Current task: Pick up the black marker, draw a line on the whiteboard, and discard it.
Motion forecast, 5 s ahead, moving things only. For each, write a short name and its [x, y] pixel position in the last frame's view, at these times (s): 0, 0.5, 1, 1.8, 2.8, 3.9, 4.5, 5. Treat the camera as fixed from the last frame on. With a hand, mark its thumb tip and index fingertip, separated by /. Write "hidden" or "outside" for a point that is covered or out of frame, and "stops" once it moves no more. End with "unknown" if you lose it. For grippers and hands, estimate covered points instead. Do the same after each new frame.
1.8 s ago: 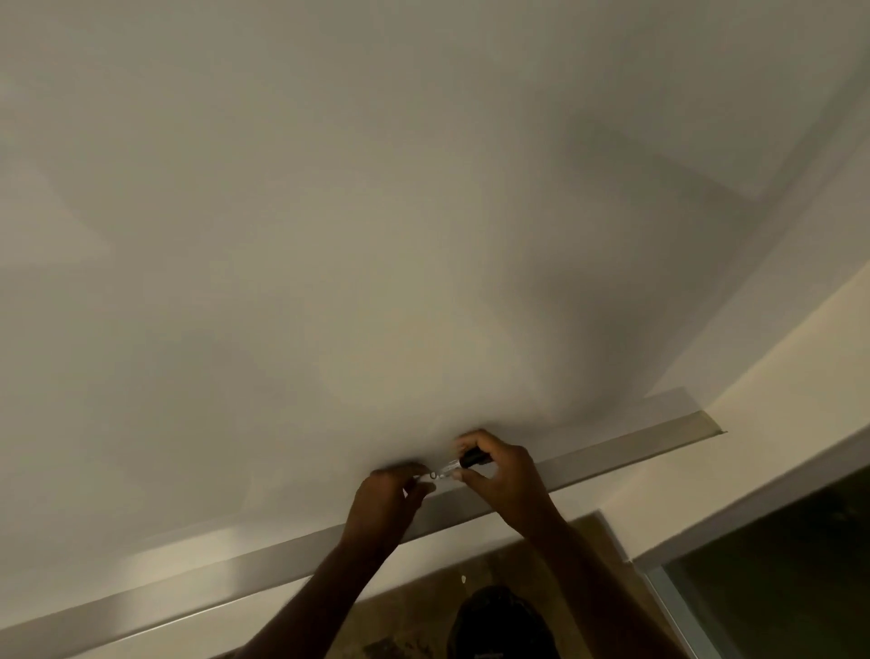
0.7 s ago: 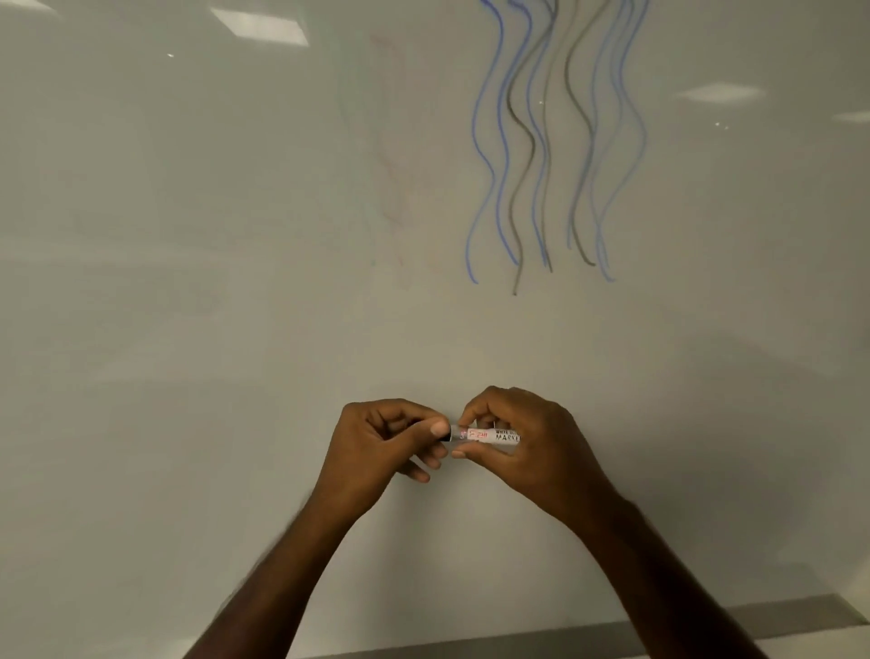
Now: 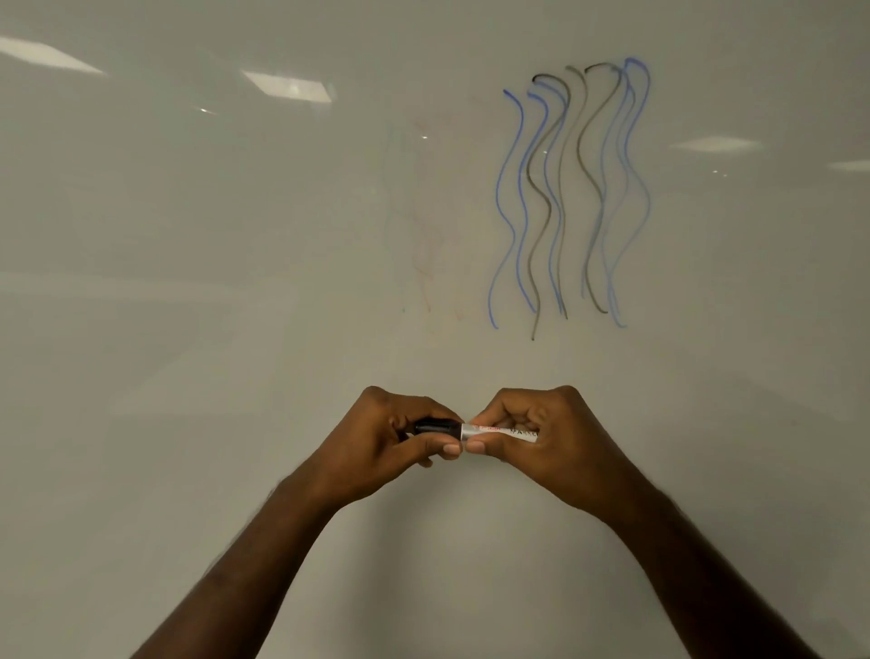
black marker with white barrel: [476, 431] [492, 414] [591, 365] [597, 149] [519, 287] [517, 304] [472, 171] [501, 332]
black marker cap: [436, 428] [451, 406] [333, 340] [342, 148] [353, 157] stops
left hand: [456, 436]/[463, 426] [461, 407]/[467, 409] [352, 336]/[359, 347] [364, 117]/[322, 47] [362, 132]/[329, 54] [361, 133]/[331, 56] [362, 137]/[332, 57] [367, 141]/[341, 64]
right hand: [467, 437]/[472, 429] [486, 419]/[493, 403] [592, 357]/[585, 372] [589, 113]/[559, 115] [502, 277]/[510, 280] [503, 294]/[507, 295] [452, 165]/[464, 151] [486, 319]/[491, 317]

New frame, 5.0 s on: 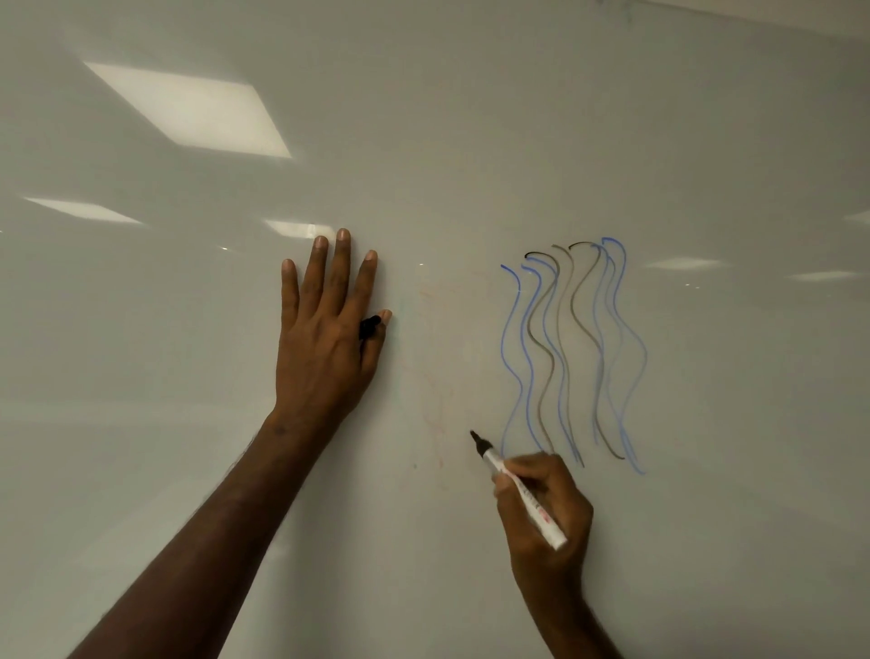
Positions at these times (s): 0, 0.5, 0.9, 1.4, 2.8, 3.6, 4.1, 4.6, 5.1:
black marker with white barrel: [519, 490] [558, 488] [532, 522] [494, 544] [640, 657] outside outside outside outside
black marker cap: [370, 326] [390, 480] [407, 524] [415, 550] [578, 638] outside outside outside outside
left hand: [382, 308]/[361, 250] [420, 456]/[386, 484] [427, 513]/[393, 539] [422, 543]/[398, 560] [590, 655]/[596, 620] outside outside outside outside
right hand: [502, 475]/[508, 475] [553, 480]/[547, 481] [532, 501]/[516, 509] [478, 549]/[473, 529] outside/[650, 636] outside outside outside outside

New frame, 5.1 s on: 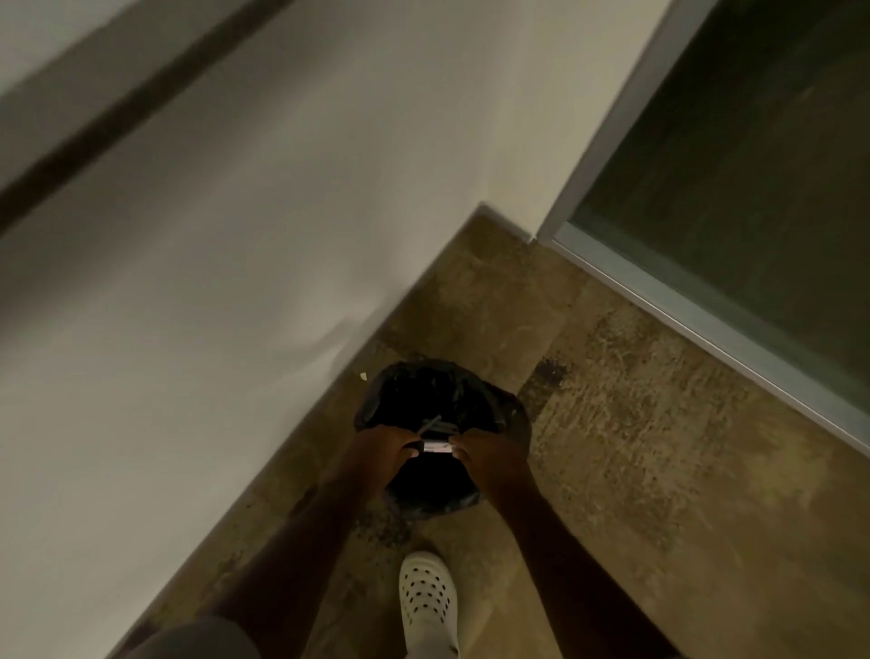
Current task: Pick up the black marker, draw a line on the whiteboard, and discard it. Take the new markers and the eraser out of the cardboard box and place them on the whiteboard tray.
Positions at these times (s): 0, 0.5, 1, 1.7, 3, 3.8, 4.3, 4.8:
left hand: [419, 449]/[418, 443] [420, 448]/[415, 428] [417, 425]/[401, 382] [270, 447]/[239, 374] unknown
right hand: [460, 456]/[457, 454] [447, 450]/[445, 432] [427, 431]/[457, 383] [351, 451]/[434, 326] unknown

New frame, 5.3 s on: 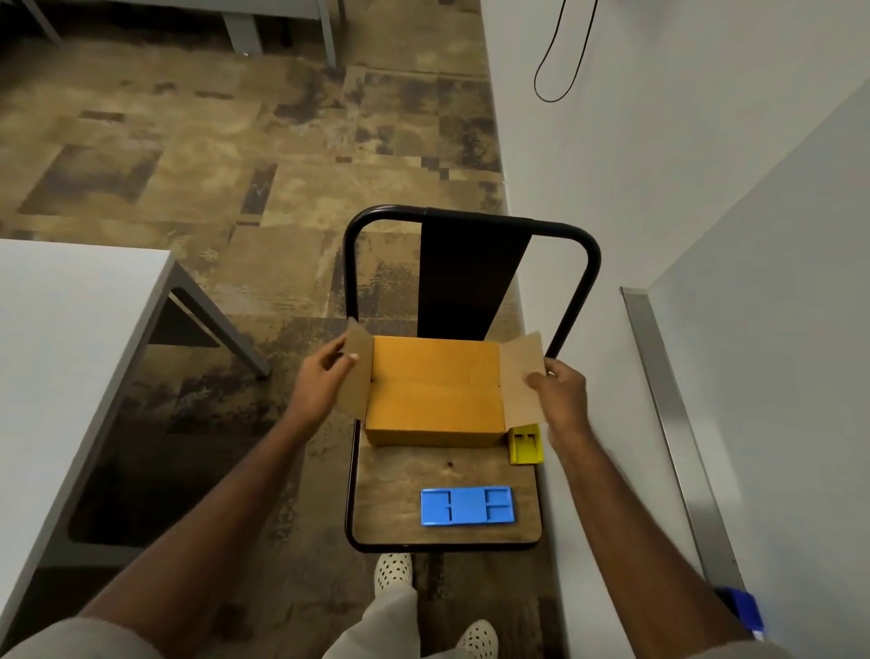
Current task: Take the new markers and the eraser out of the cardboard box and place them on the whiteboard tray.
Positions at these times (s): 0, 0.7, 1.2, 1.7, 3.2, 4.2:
blue-capped marker with white and black barrel: hidden hidden hidden hidden [408, 392] [435, 418]
left hand: [353, 356]/[345, 332] [299, 338]/[300, 322] [422, 371]/[438, 341] [424, 385]/[440, 340] [426, 336]/[422, 330] [423, 404]/[433, 386]
right hand: [528, 374]/[532, 361] [539, 356]/[552, 329] [424, 427]/[432, 375] [430, 433]/[439, 386] [423, 375]/[420, 368] [421, 364]/[419, 349]

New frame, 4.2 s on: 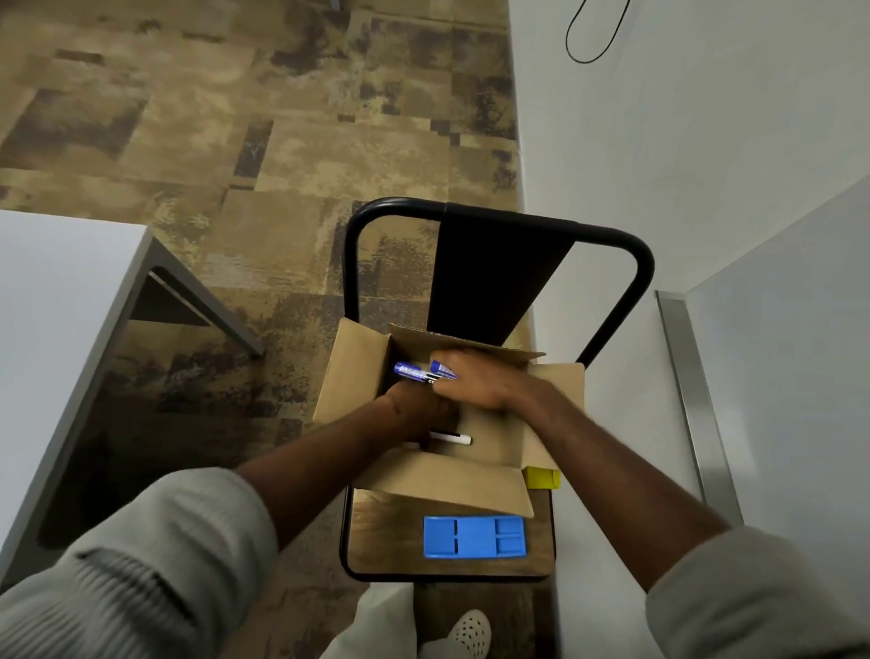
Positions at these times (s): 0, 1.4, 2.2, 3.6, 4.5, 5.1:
blue-capped marker with pale barrel: [424, 375] [759, 484] outside outside outside outside
blue-capped marker with black label: [443, 371] [680, 433] outside outside outside hidden
blue-capped marker with white and black barrel: [443, 436] [585, 358] outside outside outside outside
left hand: [431, 423]/[443, 400] [647, 370]/[647, 359] outside outside outside outside
right hand: [431, 381]/[429, 361] [691, 436]/[655, 416] outside outside outside outside

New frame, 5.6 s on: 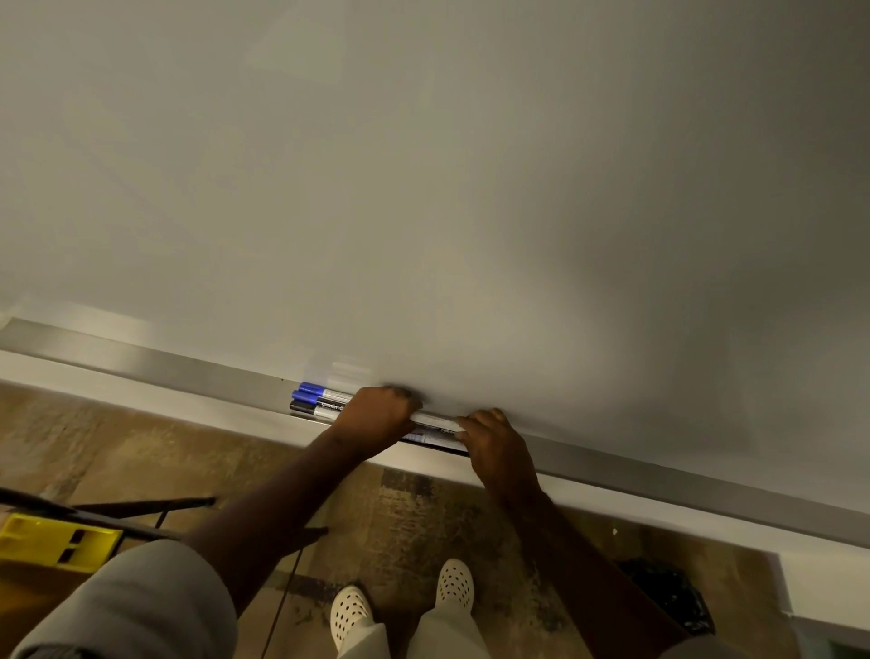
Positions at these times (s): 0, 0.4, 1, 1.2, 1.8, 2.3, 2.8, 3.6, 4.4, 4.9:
blue-capped marker with white and black barrel: [428, 420] [455, 420] [442, 430] stops
blue whiteboard eraser: [97, 637] [97, 637] [97, 637] [97, 637] [97, 637] [97, 637] [97, 637] outside [131, 610] [302, 488]
left hand: [412, 420]/[412, 409] [407, 419]/[407, 415] [403, 419]/[404, 422] [404, 408]/[402, 418] [401, 406]/[402, 415] [399, 402]/[399, 403] [259, 461]/[237, 436] outside outside/[79, 626] [278, 525]/[261, 476]
right hand: [463, 439]/[460, 426] [500, 449]/[495, 428] [480, 448]/[477, 432] [493, 438]/[493, 423] [481, 438]/[480, 420] [465, 425]/[461, 411] [280, 483]/[267, 422] [127, 645]/[54, 616] [157, 599]/[126, 568] [335, 499]/[320, 456]

